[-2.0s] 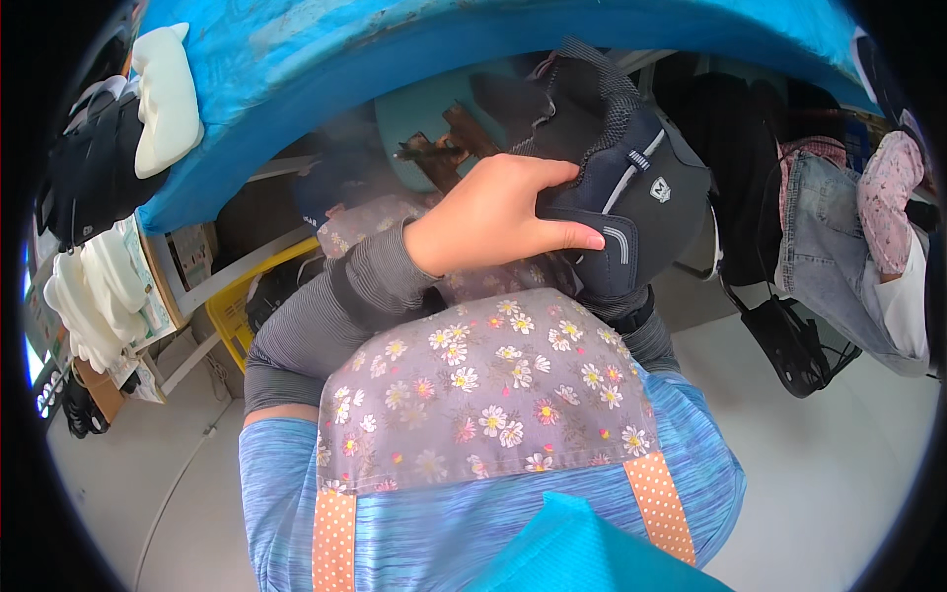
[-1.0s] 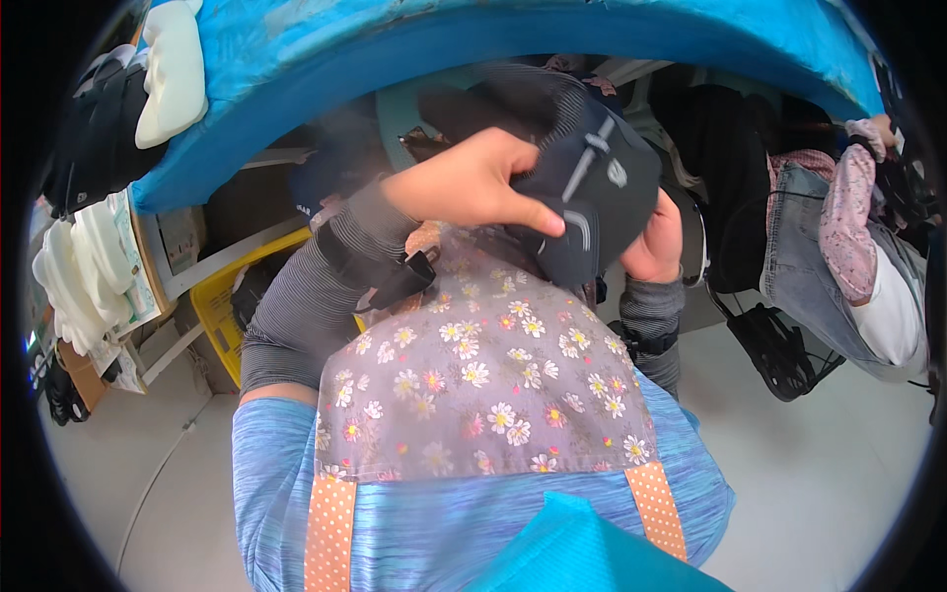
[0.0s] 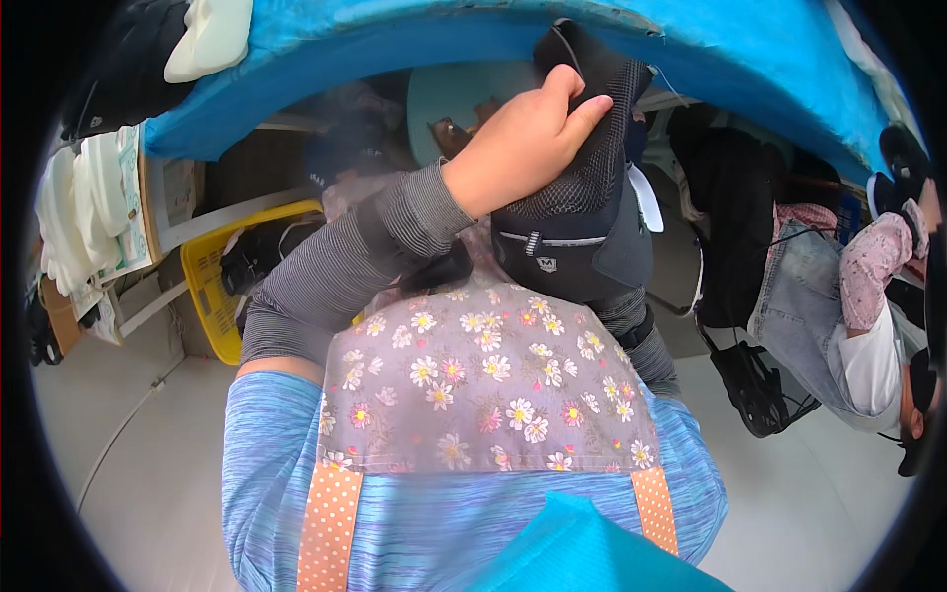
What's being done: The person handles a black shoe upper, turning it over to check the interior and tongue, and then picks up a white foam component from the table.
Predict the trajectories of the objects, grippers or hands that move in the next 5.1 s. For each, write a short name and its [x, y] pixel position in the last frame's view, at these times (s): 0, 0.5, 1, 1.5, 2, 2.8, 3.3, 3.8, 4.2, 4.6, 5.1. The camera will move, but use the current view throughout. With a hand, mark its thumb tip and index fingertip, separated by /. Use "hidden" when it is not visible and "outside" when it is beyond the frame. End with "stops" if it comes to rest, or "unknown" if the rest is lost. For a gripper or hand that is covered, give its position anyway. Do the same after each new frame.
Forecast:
black shoe upper: [584, 192] [585, 204] [594, 215] [587, 216] [607, 203] [607, 223] [593, 222] [578, 201] [569, 195] [573, 189] [577, 189]
left hand: [604, 113]/[579, 109] [593, 131]/[572, 116] [575, 162]/[561, 145] [562, 175]/[556, 161] [583, 179]/[584, 157] [584, 276]/[574, 231] [554, 278]/[580, 216] [585, 176]/[598, 192] [550, 139]/[574, 157] [559, 157]/[563, 171] [559, 166]/[563, 161]
right hand: [574, 212]/[600, 162] [569, 221]/[594, 172] [574, 221]/[611, 172] [573, 220]/[610, 168] [575, 215]/[615, 166] [568, 243]/[594, 188] [576, 214]/[615, 170] [590, 244]/[598, 210] [609, 206]/[574, 185] [616, 196]/[565, 181] [626, 186]/[573, 159]

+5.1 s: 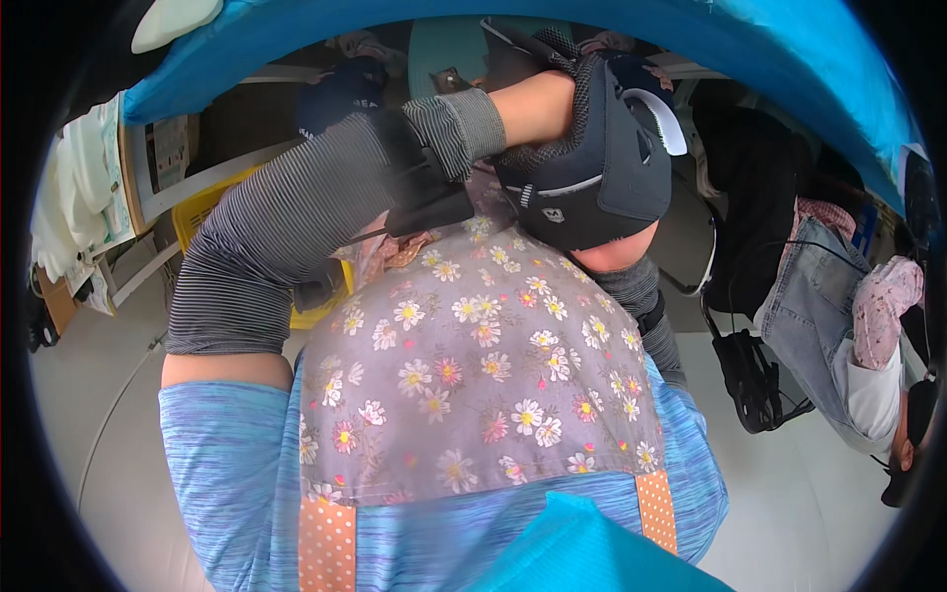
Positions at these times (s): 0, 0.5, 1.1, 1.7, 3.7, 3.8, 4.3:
black shoe upper: [592, 155] [597, 145] [585, 143] [592, 126] [595, 158] [593, 157] [613, 168]
left hand: [573, 127]/[578, 121] [584, 123]/[592, 114] [573, 191]/[572, 139] [519, 177]/[549, 111] [503, 135]/[549, 115] [494, 127]/[545, 114] [480, 92]/[542, 110]
right hand: [649, 159]/[590, 122] [653, 142]/[600, 100] [661, 153]/[617, 114] [610, 152]/[613, 119] [649, 187]/[654, 173] [657, 194]/[668, 182] [715, 189]/[725, 197]

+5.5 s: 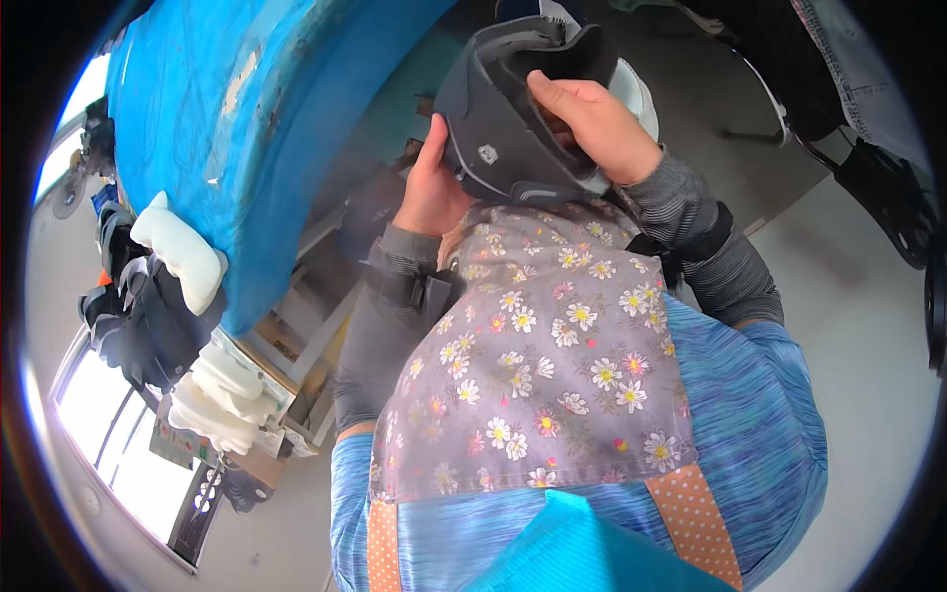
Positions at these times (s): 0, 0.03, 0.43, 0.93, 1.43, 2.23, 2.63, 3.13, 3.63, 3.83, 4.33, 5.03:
black shoe upper: [525, 111] [523, 111] [535, 102] [533, 96] [537, 91] [542, 87] [542, 86] [546, 85] [547, 86] [547, 84] [486, 61] [481, 202]
left hand: [434, 112]/[493, 113] [432, 113]/[491, 114] [444, 116]/[481, 113] [487, 92]/[446, 85] [489, 94]/[447, 85] [492, 89]/[449, 81] [488, 80]/[455, 74] [496, 78]/[451, 74] [500, 76]/[452, 69] [509, 88]/[456, 66] [464, 105]/[387, 58] [415, 188]/[386, 115]
right hand: [530, 89]/[512, 117] [533, 89]/[515, 118] [523, 139]/[521, 135] [524, 151]/[512, 122] [517, 115]/[510, 124] [510, 124]/[509, 118] [520, 111]/[519, 104] [512, 121]/[509, 109] [516, 120]/[513, 107] [504, 125]/[510, 117] [441, 116]/[440, 111] [457, 176]/[447, 146]

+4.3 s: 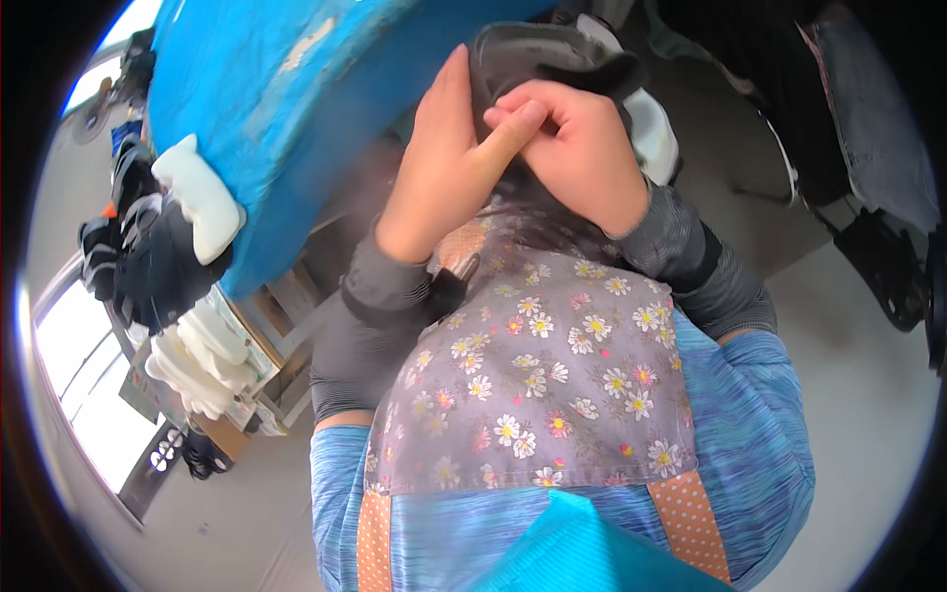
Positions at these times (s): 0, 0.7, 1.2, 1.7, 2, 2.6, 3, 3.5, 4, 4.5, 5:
black shoe upper: [555, 81] [521, 206] [513, 221] [513, 221] [526, 190] [513, 225] [513, 224] [509, 225] [505, 225] stops
left hand: [529, 115]/[463, 56] [462, 180]/[449, 108] [467, 201]/[478, 134] [474, 194]/[480, 137] [458, 198]/[470, 141] [455, 211]/[486, 150] [490, 195]/[493, 150] [474, 194]/[490, 147] [482, 179]/[505, 143] [487, 174]/[500, 147] [489, 174]/[496, 155]
right hand: [507, 119]/[505, 115] [505, 177]/[503, 148] [498, 184]/[515, 181] [510, 183]/[519, 166] [513, 238]/[522, 232] [511, 186]/[530, 184] [509, 177]/[529, 177] [510, 180]/[533, 178] [514, 179]/[539, 183] [515, 200]/[547, 195] [519, 177]/[546, 187]

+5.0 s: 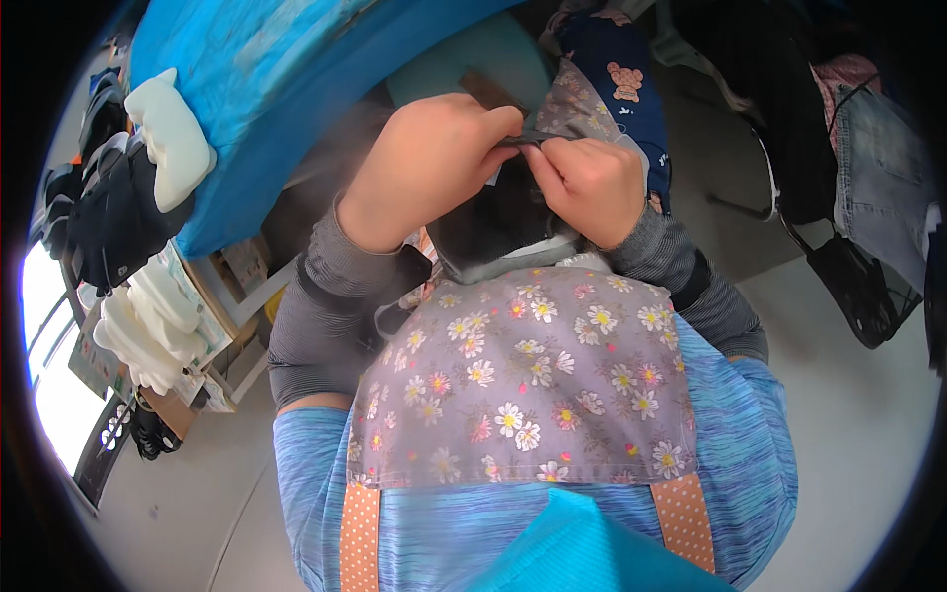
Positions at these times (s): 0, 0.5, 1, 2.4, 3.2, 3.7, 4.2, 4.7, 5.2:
black shoe upper: [503, 204] [505, 205] [507, 191] [576, 155] [569, 153] [572, 159] [578, 152] [568, 156] [574, 110]
left hand: [502, 146]/[513, 127] [494, 134]/[499, 115] [468, 128]/[486, 109] [523, 124]/[551, 93] [536, 117]/[529, 94] [548, 118]/[522, 107] [537, 118]/[540, 92] [567, 123]/[527, 93] [534, 26]/[498, 48]
right hand: [532, 155]/[557, 169] [507, 183]/[546, 180] [552, 140]/[577, 154] [558, 171]/[582, 169] [564, 150]/[590, 157] [589, 112]/[616, 104] [625, 94]/[637, 90] [587, 65]/[608, 62] [654, 0]/outside

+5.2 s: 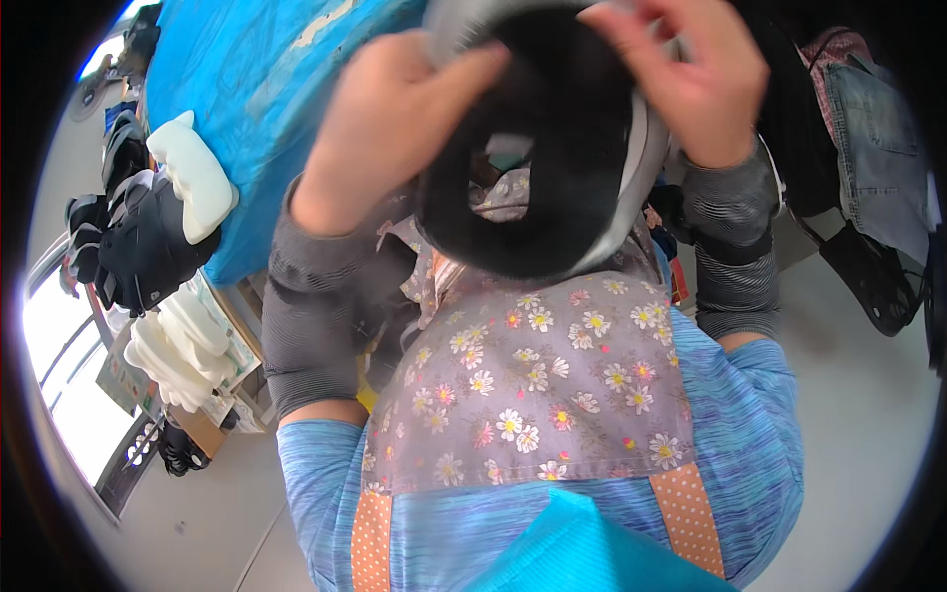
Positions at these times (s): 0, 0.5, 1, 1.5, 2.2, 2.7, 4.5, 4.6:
black shoe upper: [545, 133] [514, 6] [582, 183] [593, 220] [593, 216] [586, 219] stops
left hand: [498, 61]/[475, 83] [476, 83]/[504, 106] [599, 111]/[606, 86] [611, 187]/[607, 177] [612, 187]/[594, 177] [607, 158]/[583, 156] [603, 148]/[581, 141] [601, 150]/[579, 143]
right hand: [601, 15]/outside [662, 49]/[701, 2] [668, 140]/[646, 89] [655, 145]/[646, 121] [650, 155]/[641, 134] [638, 160]/[634, 149] [622, 153]/[614, 135] [621, 153]/[614, 134]

